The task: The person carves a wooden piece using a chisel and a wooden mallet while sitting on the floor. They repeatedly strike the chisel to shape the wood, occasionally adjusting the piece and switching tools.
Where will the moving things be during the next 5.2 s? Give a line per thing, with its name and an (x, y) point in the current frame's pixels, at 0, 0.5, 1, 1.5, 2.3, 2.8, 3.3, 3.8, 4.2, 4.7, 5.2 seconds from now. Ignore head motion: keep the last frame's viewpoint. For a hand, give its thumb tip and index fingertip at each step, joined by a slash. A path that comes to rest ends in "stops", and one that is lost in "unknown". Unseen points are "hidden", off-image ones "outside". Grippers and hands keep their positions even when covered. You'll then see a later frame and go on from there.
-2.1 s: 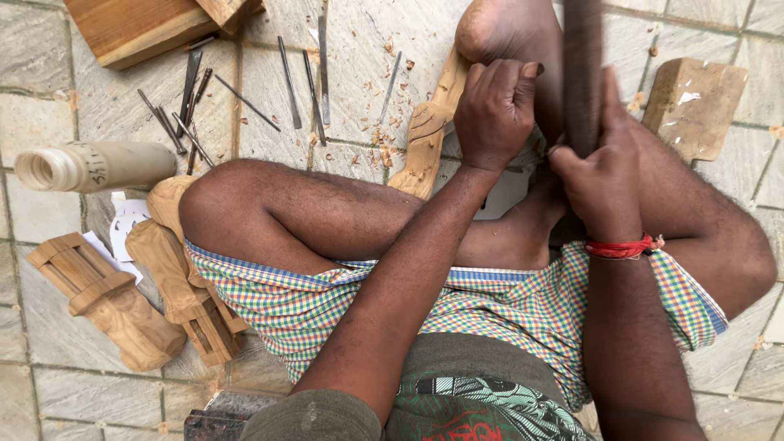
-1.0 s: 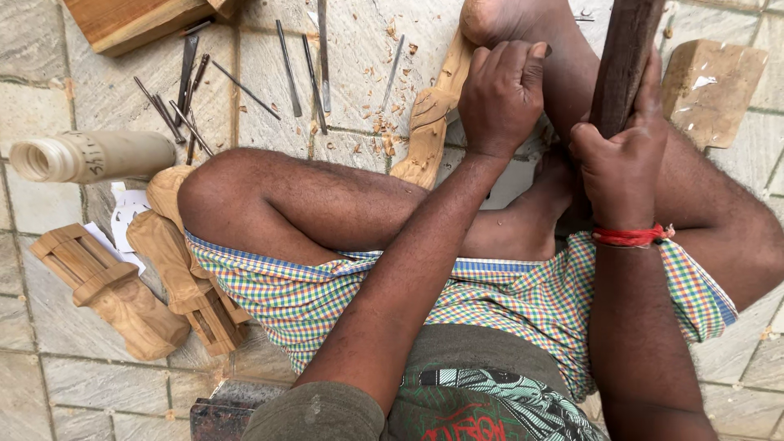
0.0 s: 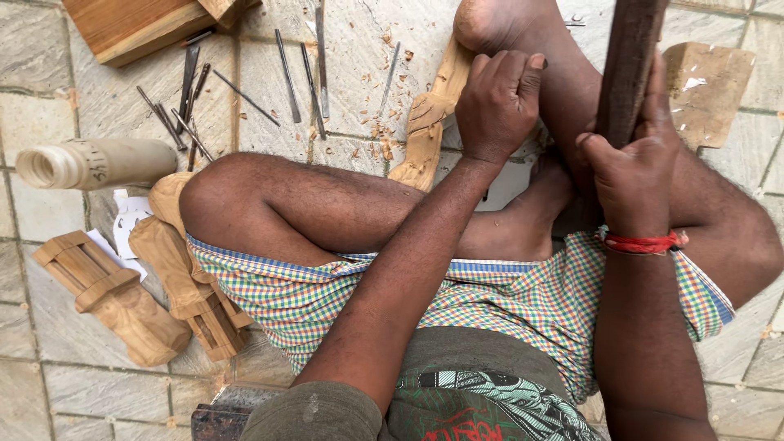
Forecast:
dark wooden mallet: (628, 71) (605, 73) (604, 73) (653, 68) (548, 71) (550, 70) (550, 67) (553, 67) (540, 67) (641, 92) (642, 89)
wide flat steel chisel: (544, 62) (545, 60) hidden hidden hidden hidden hidden hidden hidden (413, 20) (465, 62)
left hand: (545, 60)/(529, 77) (538, 59)/(525, 74) (538, 65)/(527, 81) (542, 65)/(528, 81) (522, 64)/(510, 81) (528, 64)/(514, 82) (524, 68)/(513, 84) (521, 72)/(509, 88) (509, 73)/(502, 88) (424, 22)/(432, 16) (468, 87)/(469, 77)
right hand: (590, 144)/(660, 58) (573, 141)/(629, 64) (573, 128)/(628, 67) (580, 121)/(671, 64) (539, 125)/(589, 69) (552, 120)/(614, 70) (543, 125)/(592, 68) (536, 127)/(584, 71) (525, 133)/(573, 70) (608, 129)/(660, 70) (588, 143)/(655, 77)

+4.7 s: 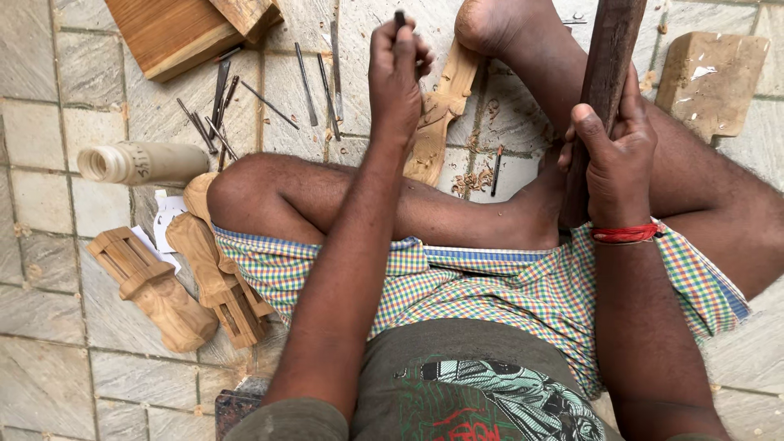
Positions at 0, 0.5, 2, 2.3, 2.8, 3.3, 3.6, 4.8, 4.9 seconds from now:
dark wooden mallet: (605, 76) (606, 73) (500, 26) (535, 14) (510, 23) (524, 20) (525, 25) (493, 36) (518, 33)
wide flat steel chisel: (401, 31) (450, 65) (461, 68) (461, 61) (460, 60) (462, 61) (454, 58) (459, 73) (459, 63)
left hand: (409, 31)/(417, 26) (454, 87)/(456, 79) (453, 93)/(460, 72) (456, 89)/(458, 73) (454, 89)/(455, 72) (459, 95)/(452, 79) (458, 87)/(452, 75) (459, 94)/(451, 78) (460, 98)/(450, 82)
right hand: (576, 111)/(623, 56) (559, 125)/(620, 63) (533, 77)/outside (521, 47)/(533, 11) (526, 70)/outside (524, 59)/(536, 13) (513, 61)/outside (529, 85)/(517, 14) (517, 68)/(519, 20)

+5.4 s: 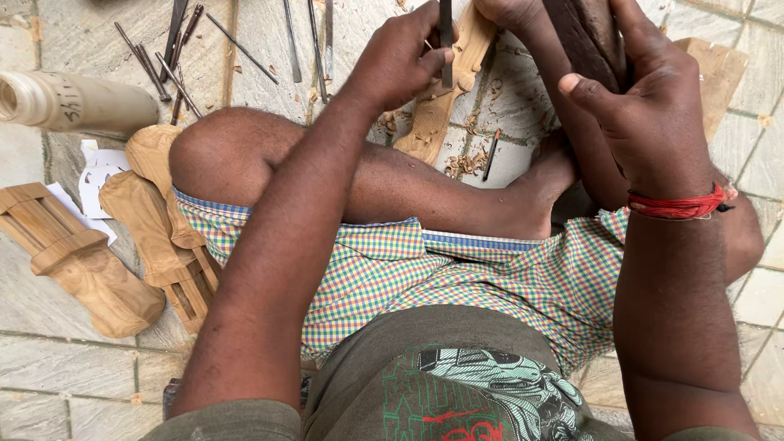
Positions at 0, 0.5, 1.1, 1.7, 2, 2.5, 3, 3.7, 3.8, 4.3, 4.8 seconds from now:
dark wooden mallet: (588, 43) (589, 25) (574, 12) (594, 9) (585, 10) (520, 21) (523, 19) (581, 31) (579, 26) (583, 26) (553, 26)
wide flat steel chisel: (446, 37) (455, 51) (452, 49) (457, 50) (456, 53) (458, 51) stops
left hand: (458, 50)/(454, 28) (459, 67)/(450, 54) (453, 70)/(448, 55) (454, 74)/(447, 58) (457, 78)/(446, 57) (455, 76)/(448, 59) (448, 80)/(448, 58) (451, 69)/(451, 53) stops
right hand: (568, 86)/outside (559, 53)/(569, 7) (538, 34)/(570, 32) (550, 23)/(578, 10) (547, 35)/(576, 24) (538, 58)/(544, 7) (524, 61)/(542, 10) (540, 51)/outside (545, 54)/outside (561, 60)/(594, 53) (540, 53)/(550, 30)

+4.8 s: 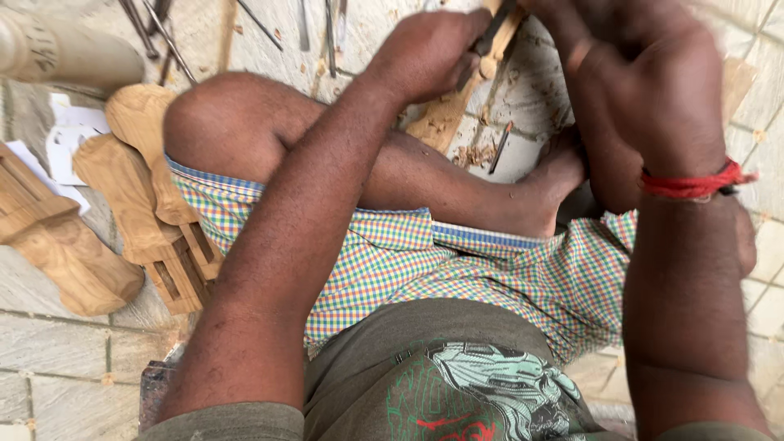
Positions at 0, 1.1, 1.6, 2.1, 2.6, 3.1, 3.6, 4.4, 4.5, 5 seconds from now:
dark wooden mallet: (606, 22) (580, 43) (603, 46) (614, 58) (585, 73) (570, 74) (779, 39) (675, 24) outside outside
wide flat steel chisel: (489, 34) (488, 44) (487, 47) (489, 37) (509, 57) (513, 57) (439, 43) (456, 78) stops
carved wooden paw-shaped leg: (452, 100) (452, 100) (452, 100) (452, 100) (452, 100) (452, 100) (452, 100) (470, 73) (459, 108) (412, 125)
left hand: (473, 57)/(475, 38) (464, 59)/(476, 42) (465, 67)/(467, 52) (465, 58)/(468, 51) (478, 72)/(493, 57) (457, 72)/(467, 70) (386, 76)/(392, 61) (439, 122)/(423, 84) (411, 114)/(424, 83) (420, 171)/(415, 161)
right hand: (588, 50)/(602, 26) (577, 90)/(599, 5) (576, 74)/outside (580, 88)/(636, 1) (554, 126)/(620, 65) (549, 136)/(605, 76) (746, 73)/outside (711, 61)/(759, 39) (682, 69)/(712, 49) (428, 31)/(392, 27)

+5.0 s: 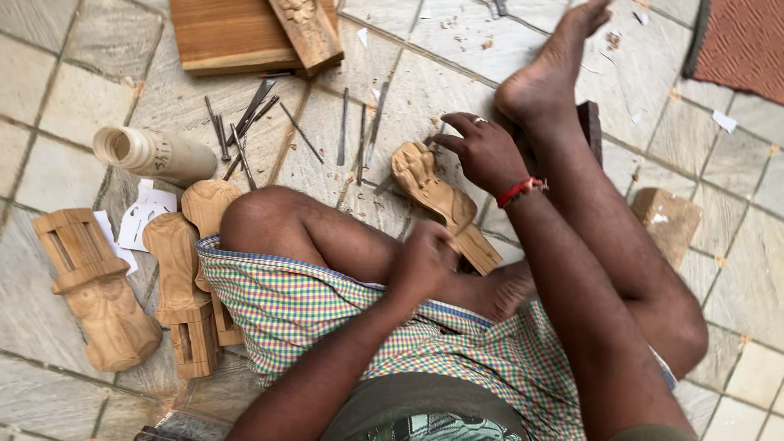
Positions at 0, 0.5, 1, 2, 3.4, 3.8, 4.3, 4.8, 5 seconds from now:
wide flat steel chisel: (386, 185) (386, 185) (442, 209) (587, 272) (482, 244) (475, 237) (477, 225) (480, 232) (484, 232)
carved wooden paw-shaped leg: (446, 206) (467, 198) (467, 195) (469, 217) (495, 208) stops
thin silver chisel: (437, 132) (494, 125) (504, 129) (529, 138) stops
left hand: (449, 241)/(446, 234) (494, 253)/(501, 231) (491, 251)/(499, 231) (422, 159)/(415, 152) (450, 241)/(434, 182) (451, 242)/(431, 191) stops
right hand: (462, 144)/(437, 140) (514, 130)/(515, 131) (459, 140)/(462, 141) (560, 252)/(542, 243) (501, 243)/(503, 233) (500, 241)/(501, 234) (496, 233)/(493, 220) (499, 239)/(501, 230) (504, 242)/(502, 230)

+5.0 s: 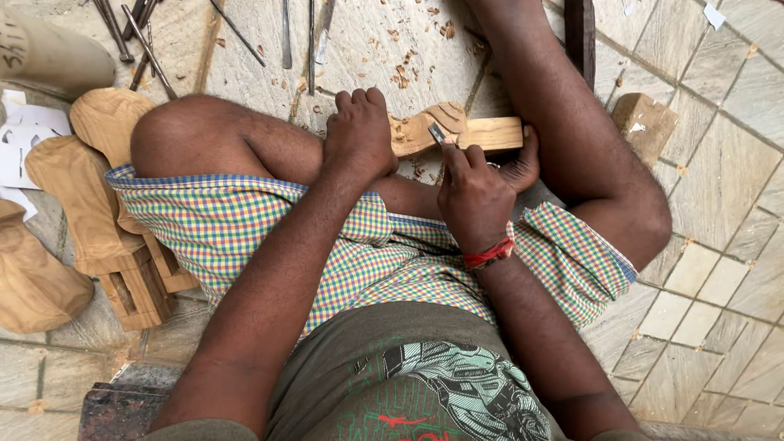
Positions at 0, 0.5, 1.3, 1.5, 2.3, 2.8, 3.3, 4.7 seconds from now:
wide flat steel chisel: (441, 137) (449, 138) (438, 138) (475, 135) (480, 132) (450, 113) (443, 117) (360, 113)
carved wooden paw-shaped leg: (435, 126) (434, 126) (423, 116) (421, 116) (423, 120) (415, 120) (416, 121) (425, 130)
left hand: (386, 166)/(365, 106) (381, 163)/(365, 108) (349, 132)/(365, 78) (346, 131)/(362, 69) (379, 86)/(409, 58) (389, 73)/(410, 53) (390, 64)/(419, 45) (399, 113)/(395, 98)
right hand: (450, 162)/(448, 149) (460, 154)/(456, 146) (456, 158)/(452, 142) (473, 154)/(470, 135) (483, 157)/(483, 140) (464, 123)/(463, 120) (457, 125)/(449, 126) (429, 184)/(471, 122)

